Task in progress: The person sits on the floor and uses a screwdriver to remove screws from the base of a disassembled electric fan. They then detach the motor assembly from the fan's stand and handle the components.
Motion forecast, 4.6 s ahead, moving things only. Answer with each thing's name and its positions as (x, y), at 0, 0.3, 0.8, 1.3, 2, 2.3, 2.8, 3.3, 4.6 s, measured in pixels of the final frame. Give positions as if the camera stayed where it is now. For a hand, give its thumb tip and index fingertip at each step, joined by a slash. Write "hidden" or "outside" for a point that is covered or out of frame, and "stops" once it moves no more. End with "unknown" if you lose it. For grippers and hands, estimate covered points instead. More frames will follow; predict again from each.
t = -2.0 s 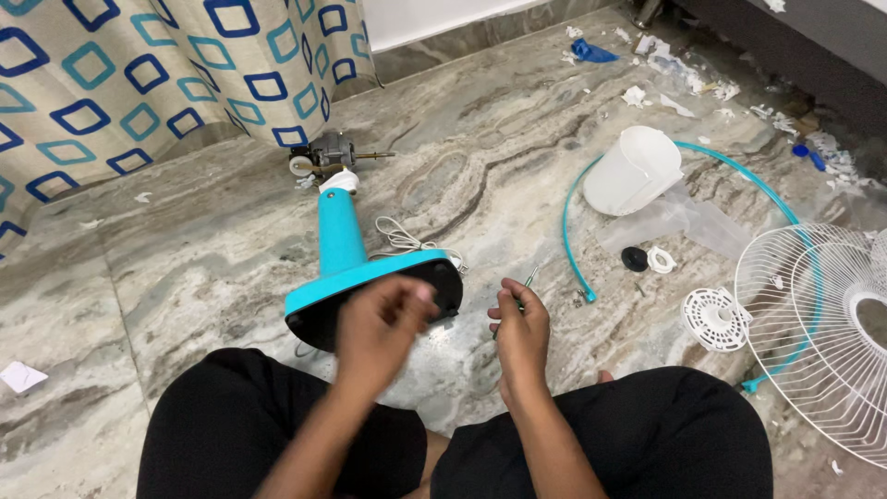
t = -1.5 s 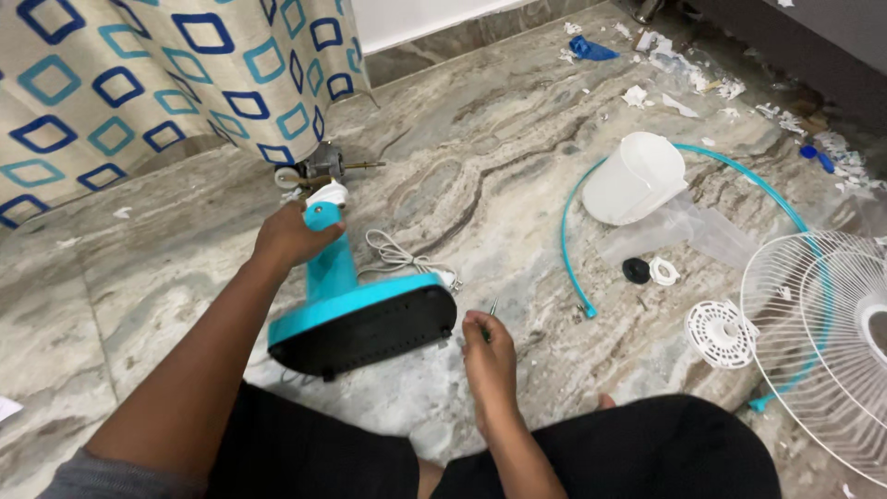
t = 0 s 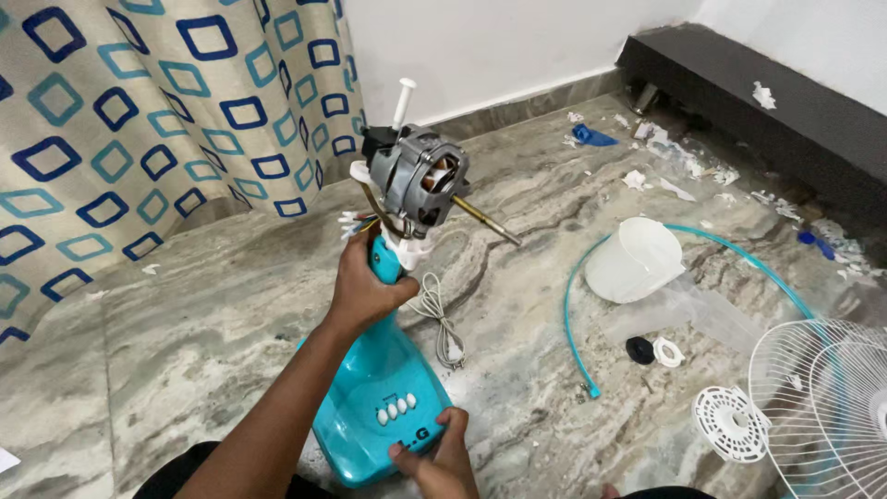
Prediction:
turquoise table fan with exposed motor: (371, 340) (366, 367) (360, 391) (368, 372) (365, 395) (369, 399) (387, 386) (377, 388) (368, 383)
small green screwdriver: hidden hidden hidden hidden hidden hidden (453, 315) (489, 278) (409, 359)
bundled white power cord: (435, 308) (435, 308) (435, 308) (435, 308) (518, 286) (507, 283) (507, 283) (549, 285) (533, 306)
bolt with white wing knob: hidden hidden hidden hidden (402, 332) (402, 332) (402, 332) (402, 332) (396, 353)
left hand: (410, 278)/(391, 226) (394, 315)/(382, 278) (376, 353)/(364, 311) (383, 349)/(349, 323) (383, 371)/(377, 327) (391, 374)/(390, 332) (389, 367)/(393, 324) (391, 363)/(398, 325) (384, 377)/(366, 332)
right hand: (393, 444)/(436, 414) (393, 476)/(427, 441) (452, 410)/(464, 375) (445, 372)/(460, 334) (518, 317)/(529, 300) (475, 319)/(477, 298) (445, 330)/(457, 324) (470, 274)/(480, 283) (397, 361)/(405, 342)

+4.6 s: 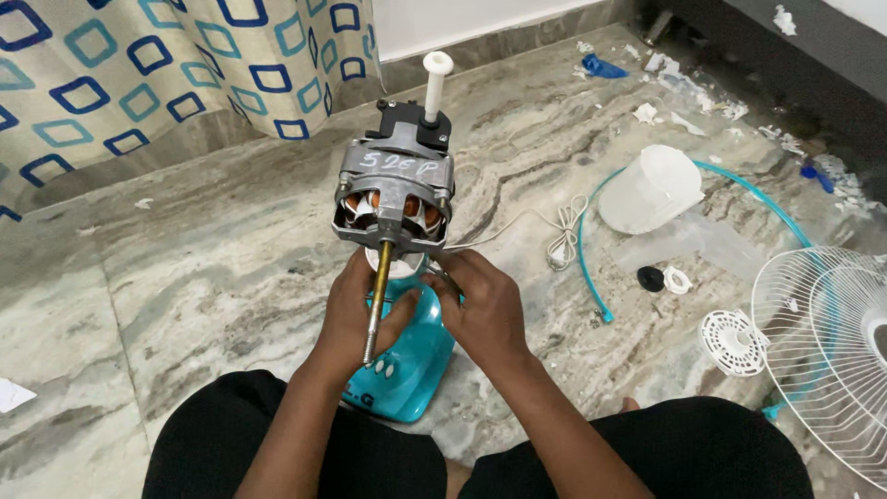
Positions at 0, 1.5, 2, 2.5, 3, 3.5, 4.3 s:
small green screwdriver: (441, 274) (470, 264) (482, 281) (472, 278) (432, 323) (473, 275) (458, 311)
left hand: (414, 293)/(394, 249) (399, 244)/(393, 231) (398, 247)/(395, 237) (396, 246)/(399, 227) stops
right hand: (429, 276)/(436, 258) (441, 252)/(429, 282) (432, 271)/(445, 250) (425, 279)/(435, 254) (429, 288)/(425, 268) (425, 273)/(443, 253) (429, 277)/(427, 265)

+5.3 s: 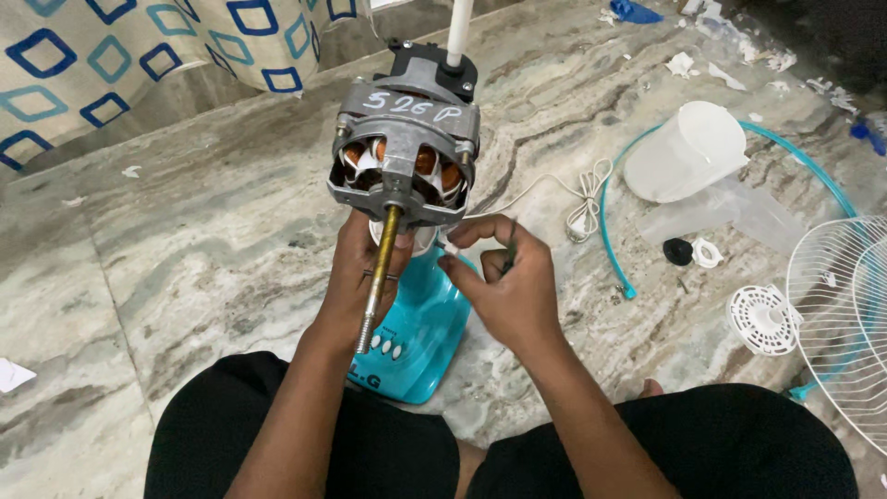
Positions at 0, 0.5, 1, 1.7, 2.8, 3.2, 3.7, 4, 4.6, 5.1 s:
small green screwdriver: (510, 249) (487, 274) (501, 245) (497, 247) (511, 245) (519, 271) (591, 230) (602, 222) (601, 223) (483, 331)
bolt with white wing knob: (448, 243) (451, 246) (450, 246) (447, 243) (454, 241) (456, 244) (543, 209) (544, 198) (538, 219) hidden
left hand: (407, 227)/(404, 194) (406, 228)/(405, 196) (405, 227)/(406, 199) (401, 223)/(403, 200) (404, 222)/(405, 195) (402, 224)/(405, 199) (395, 230)/(401, 203) (389, 239)/(387, 208) (405, 252)/(387, 206) (443, 294)/(425, 242)
right hand: (443, 257)/(456, 253) (442, 267)/(454, 242) (465, 238)/(446, 266) (434, 257)/(443, 266) (446, 246)/(454, 258) (458, 259)/(466, 244) (566, 201)/(552, 198) (568, 195)/(555, 185) (563, 196)/(546, 198) (452, 270)/(410, 235)

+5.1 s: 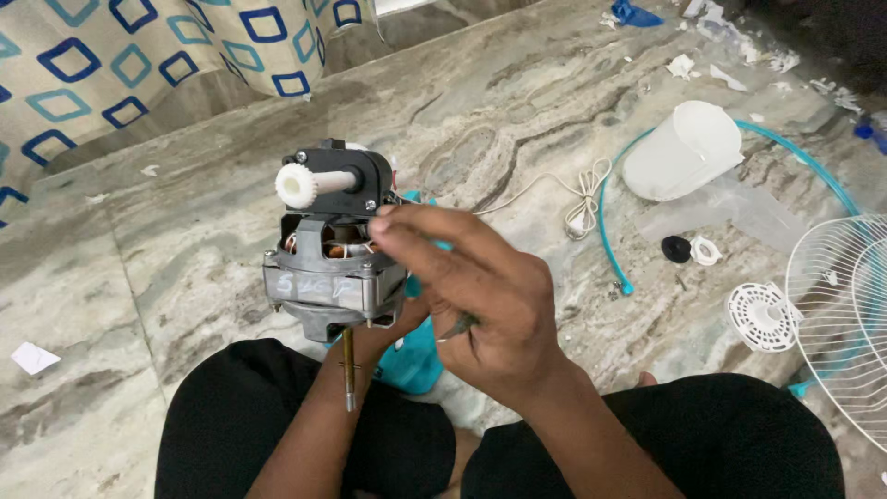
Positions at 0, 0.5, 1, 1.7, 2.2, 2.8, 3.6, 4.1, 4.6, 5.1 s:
turquoise table fan with exposed motor: (402, 291) (326, 184) (404, 261) (330, 262) (333, 268) (329, 267) (325, 281) stops
small green screwdriver: (459, 327) (302, 341) (421, 197) hidden hidden hidden hidden hidden (525, 244) (474, 277)
bolt with white wing knob: hidden hidden hidden hidden hidden hidden hidden hidden (495, 260) (443, 285)
left hand: (438, 295)/(421, 246) (429, 296)/(423, 257) (448, 231)/(431, 178) (378, 298)/(405, 269) (380, 311)/(410, 280) (384, 309)/(406, 272) (403, 312)/(427, 269) (399, 315)/(432, 272) stops
right hand: (434, 272)/(391, 239) (330, 249)/(272, 200) (378, 222)/(410, 92) (505, 252)/(573, 220) (505, 274)/(572, 259) (505, 278)/(565, 292) (491, 271)/(548, 282) (487, 265)/(541, 282) (482, 268)/(484, 254) (438, 295)/(449, 282)

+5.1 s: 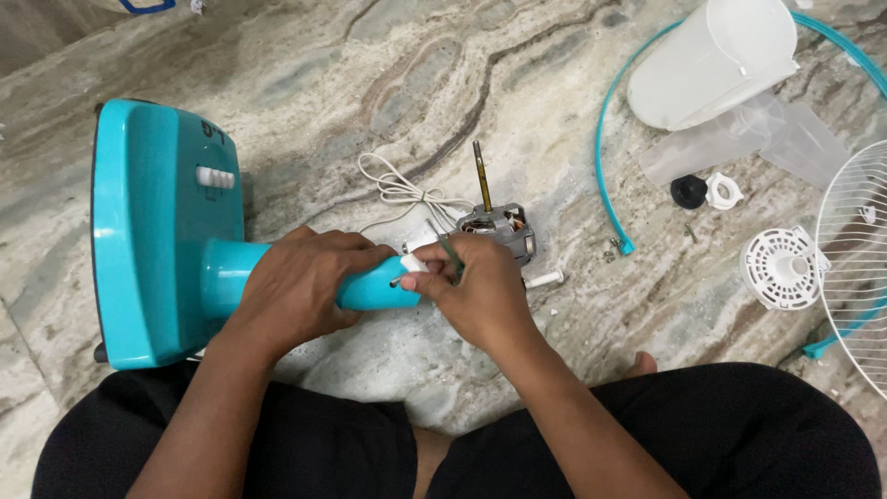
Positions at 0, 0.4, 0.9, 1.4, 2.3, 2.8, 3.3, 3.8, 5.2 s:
small green screwdriver: (450, 254) (419, 277) (401, 282) (389, 295) (411, 285) (410, 288) (420, 288) (421, 274) (417, 285)
bolt with white wing knob: (410, 268) (402, 281) (394, 284) (391, 289) (398, 283) (405, 274) (402, 280) stops
right hand: (404, 284)/(419, 260) (400, 295)/(400, 273) (406, 290)/(393, 276) (406, 294)/(392, 282) (389, 307)/(399, 258) (393, 291)/(404, 252) (398, 308)/(420, 294) (390, 299)/(414, 248) (433, 292)/(403, 271)

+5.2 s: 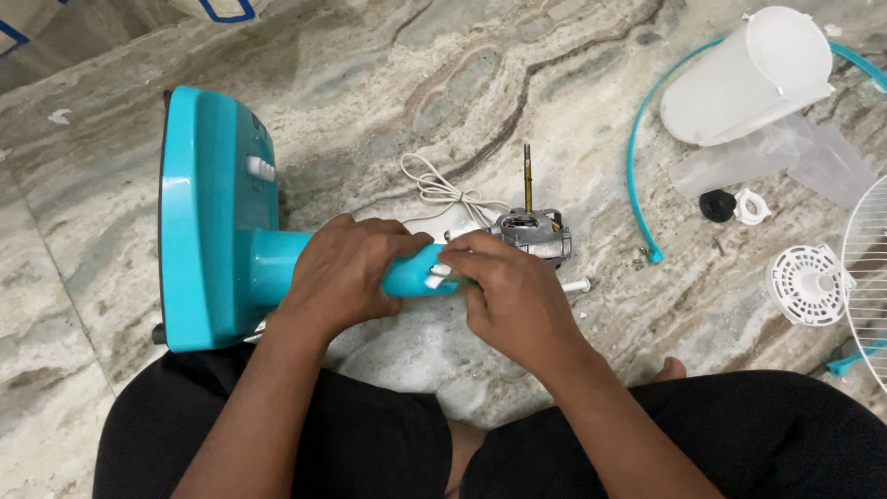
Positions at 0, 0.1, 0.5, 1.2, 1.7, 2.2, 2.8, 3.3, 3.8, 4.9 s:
small green screwdriver: (455, 277) (459, 275) (457, 293) (458, 288) (452, 294) (451, 298) (455, 288) (445, 285) (449, 273) (438, 279)
right hand: (469, 285)/(442, 263) (475, 283)/(449, 267) (457, 298)/(443, 255) (476, 289)/(448, 231) (476, 296)/(434, 236) (476, 299)/(431, 242) (455, 294)/(433, 250) (444, 283)/(433, 254) (429, 266)/(458, 284) (425, 280)/(460, 285)

